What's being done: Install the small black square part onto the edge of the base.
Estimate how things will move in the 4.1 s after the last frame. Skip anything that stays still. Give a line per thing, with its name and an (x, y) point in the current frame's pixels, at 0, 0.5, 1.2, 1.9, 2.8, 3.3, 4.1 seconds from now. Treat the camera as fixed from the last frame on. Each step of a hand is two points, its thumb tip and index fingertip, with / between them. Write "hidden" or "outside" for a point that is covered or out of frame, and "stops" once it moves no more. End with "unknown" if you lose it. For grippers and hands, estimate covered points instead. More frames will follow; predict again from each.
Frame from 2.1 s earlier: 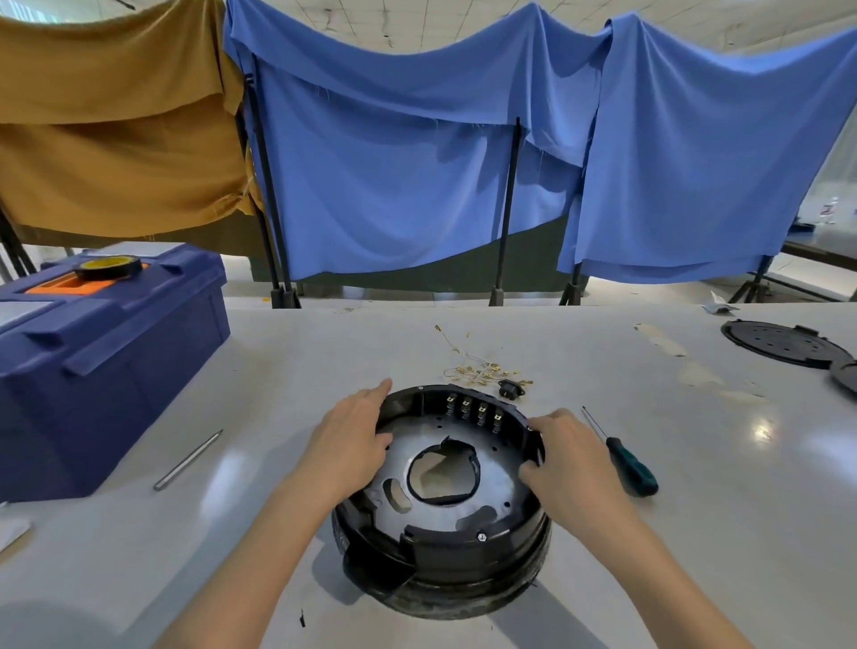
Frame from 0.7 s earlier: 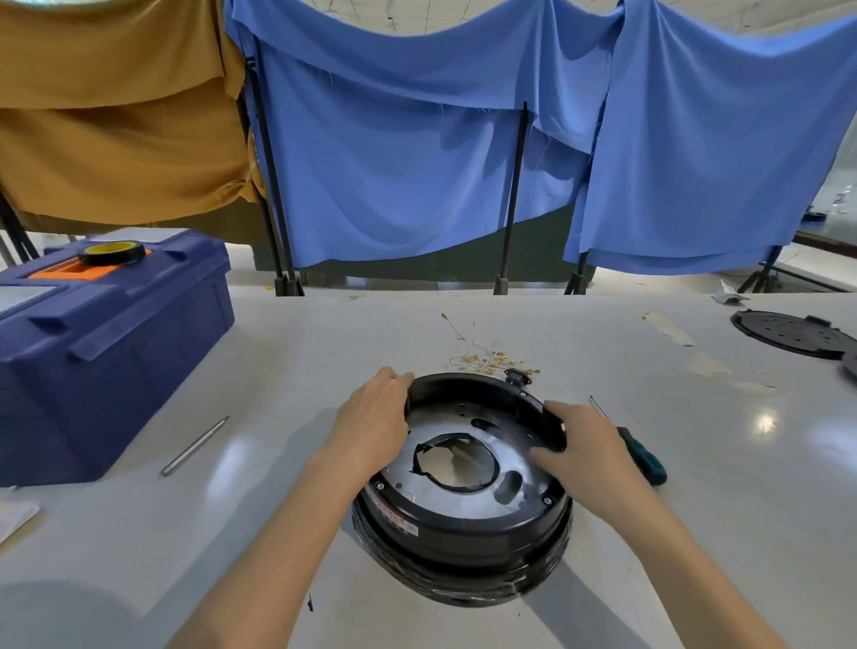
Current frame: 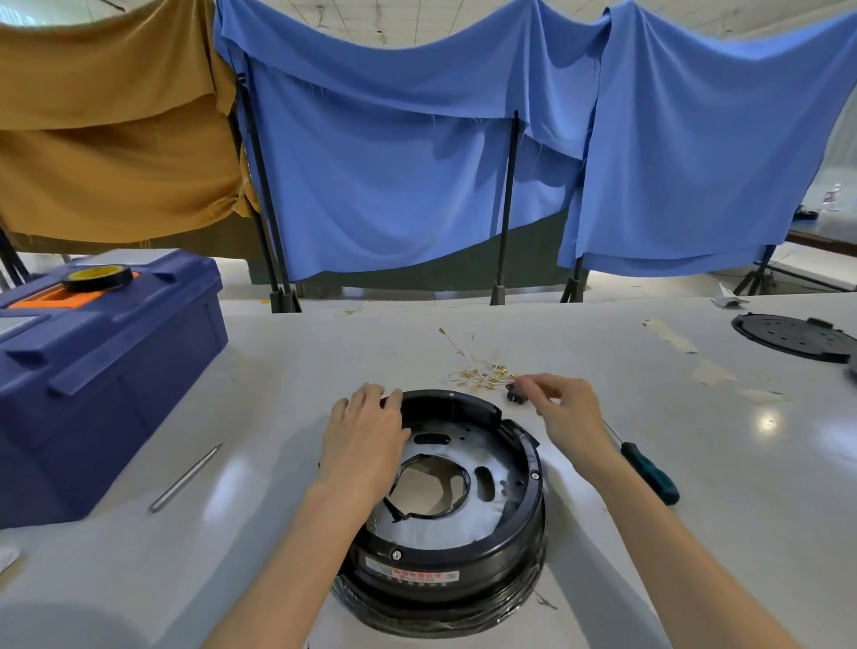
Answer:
small black square part: (516, 392) (520, 399) (528, 391) (503, 416) (512, 415) (512, 417) (512, 426)
left hand: (410, 411)/(401, 374) (491, 487)/(483, 438) (491, 488)/(483, 442) (489, 489)/(476, 445) (504, 412)/(510, 434) (504, 412)/(510, 439) (508, 411)/(499, 439)
right hand: (520, 379)/(510, 384) (517, 407)/(510, 395) (533, 404)/(522, 382) (510, 428)/(500, 407) (509, 426)/(502, 409) (506, 426)/(504, 408) (511, 410)/(512, 405)

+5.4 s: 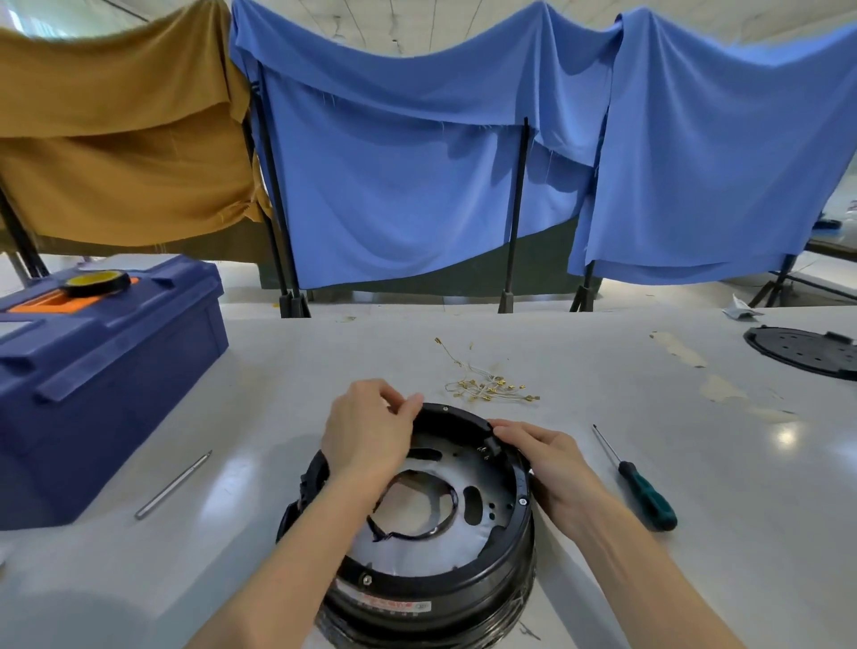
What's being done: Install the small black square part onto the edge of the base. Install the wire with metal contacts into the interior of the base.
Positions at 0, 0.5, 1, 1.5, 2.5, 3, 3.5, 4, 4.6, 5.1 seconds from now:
round black appliance base: (415, 522) (447, 530) (459, 532) (461, 524) stops
white wire with brass contacts: (470, 383) (470, 383) (470, 383) (462, 386) (441, 362) (432, 371) (452, 394) (450, 403) (446, 435) (438, 467)
left hand: (420, 392)/(406, 407) (382, 434)/(397, 419) (397, 431)/(421, 419) (396, 428)/(423, 418) (449, 390)/(437, 376) (418, 363)/(428, 352) (436, 353)/(449, 356) (446, 370)/(452, 377) (431, 383)/(436, 404) (439, 399)/(442, 432)
right hand: (493, 431)/(483, 427) (535, 448)/(503, 418) (513, 405)/(506, 414) (449, 366)/(439, 355) (480, 317)/(455, 314) (516, 319)/(492, 317) (494, 335)/(556, 287) (439, 397)/(455, 397) (495, 380)/(494, 396) (432, 424)/(438, 411)

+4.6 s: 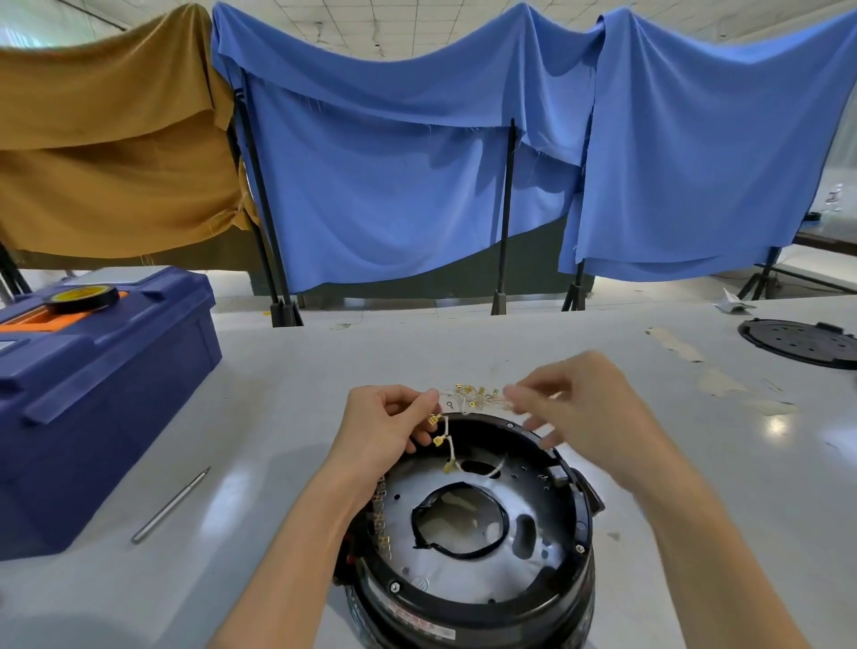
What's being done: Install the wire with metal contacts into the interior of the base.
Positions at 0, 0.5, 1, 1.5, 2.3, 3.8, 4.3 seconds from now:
round black appliance base: (473, 533) (473, 533) (473, 533) (468, 543) (478, 550) stops
white wire with brass contacts: (454, 444) (448, 478) (439, 498) (448, 510) (443, 524) (432, 526) (422, 535)
left hand: (436, 391)/(441, 412) (445, 408)/(449, 442) (434, 412)/(426, 458) (386, 403)/(391, 431) (387, 438)/(387, 435) (378, 442)/(344, 503) (381, 445)/(331, 498)
right hand: (502, 385)/(502, 402) (439, 433)/(444, 420) (429, 443)/(433, 448) (434, 468)/(438, 475) (421, 487)/(421, 481) (401, 494)/(402, 488) (401, 497)/(400, 492)

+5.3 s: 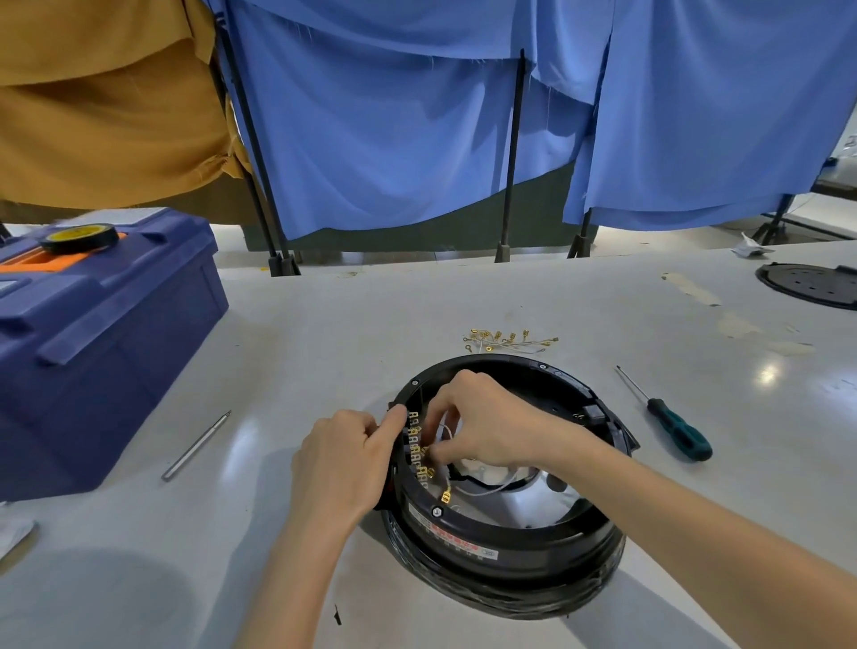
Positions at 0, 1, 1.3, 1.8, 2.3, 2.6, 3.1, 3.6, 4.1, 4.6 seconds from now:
right hand: (433, 452)/(428, 449) (429, 452)/(429, 448) (429, 444)/(433, 444) (433, 445)/(434, 449) (442, 412)/(434, 420) (452, 414)/(441, 413) (444, 409)/(434, 420) (440, 415)/(436, 419) (433, 456)/(431, 444) (432, 447)/(433, 445)

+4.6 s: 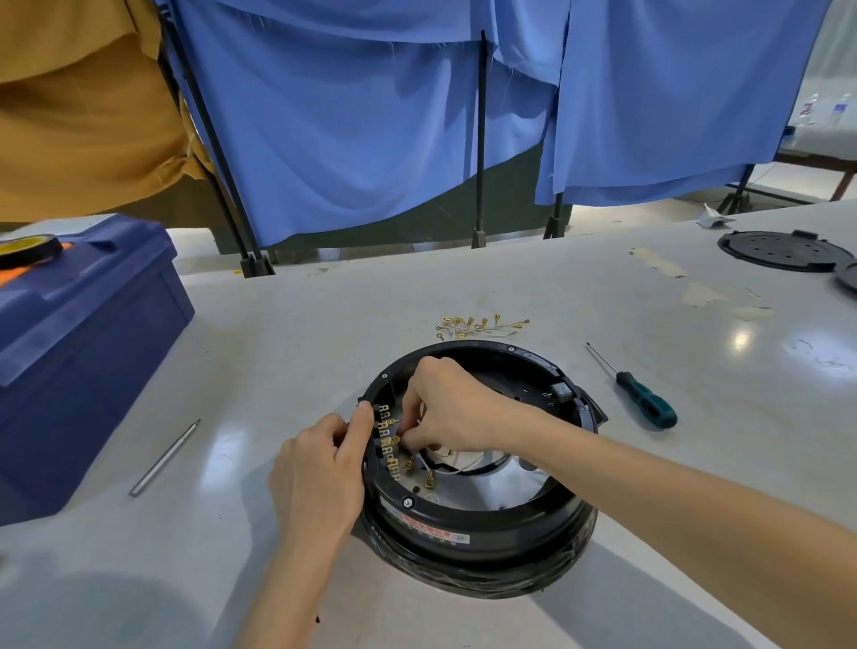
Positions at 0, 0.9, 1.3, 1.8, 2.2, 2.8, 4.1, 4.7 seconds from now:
left hand: (364, 402)/(336, 468) (361, 401)/(337, 468) (362, 399)/(341, 467) (364, 397)/(343, 463) (376, 399)/(344, 473) (393, 422)/(340, 478) (380, 419)/(357, 475) (379, 423)/(355, 474)
right hand: (404, 437)/(404, 435) (398, 440)/(402, 436) (407, 439)/(409, 438) (413, 445)/(410, 438) (415, 438)/(412, 437) (410, 465)/(409, 460) (403, 452)/(406, 456) (410, 452)/(411, 458)

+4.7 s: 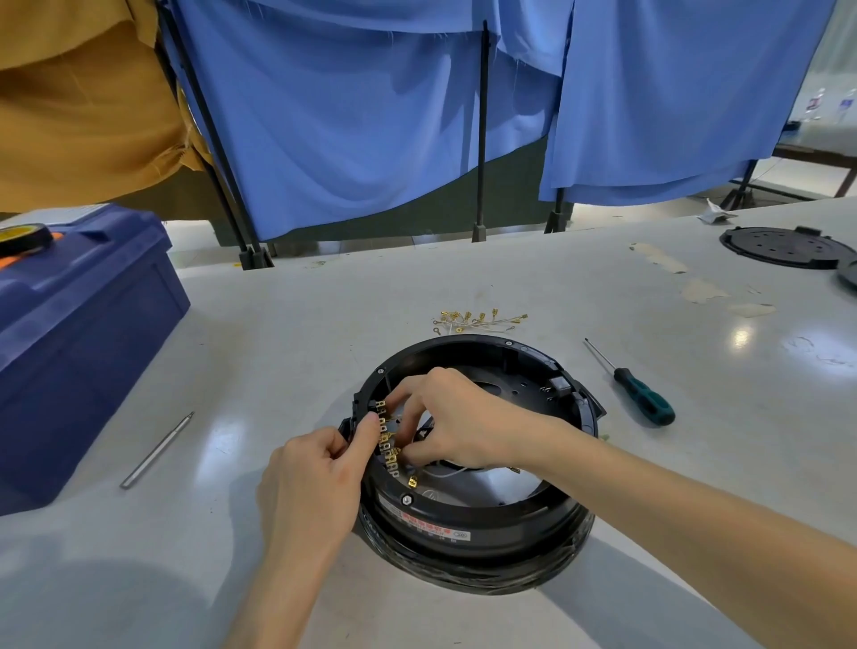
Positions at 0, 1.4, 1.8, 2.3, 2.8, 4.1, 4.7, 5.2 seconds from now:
white wire with brass contacts: (408, 462) (407, 452) (403, 450) stops
left hand: (372, 418)/(348, 469) (375, 410)/(353, 469) (373, 411)/(352, 469) (372, 416)/(331, 481) (374, 412)/(328, 477) (383, 422)/(350, 488) (379, 439)/(350, 491) (380, 432)/(340, 506)
right hand: (404, 448)/(405, 453) (413, 438)/(423, 443) (397, 449)/(411, 452) (411, 435)/(409, 430) (413, 430)/(411, 438) (409, 472)/(402, 460) (414, 471)/(405, 454) (408, 464)/(411, 429)

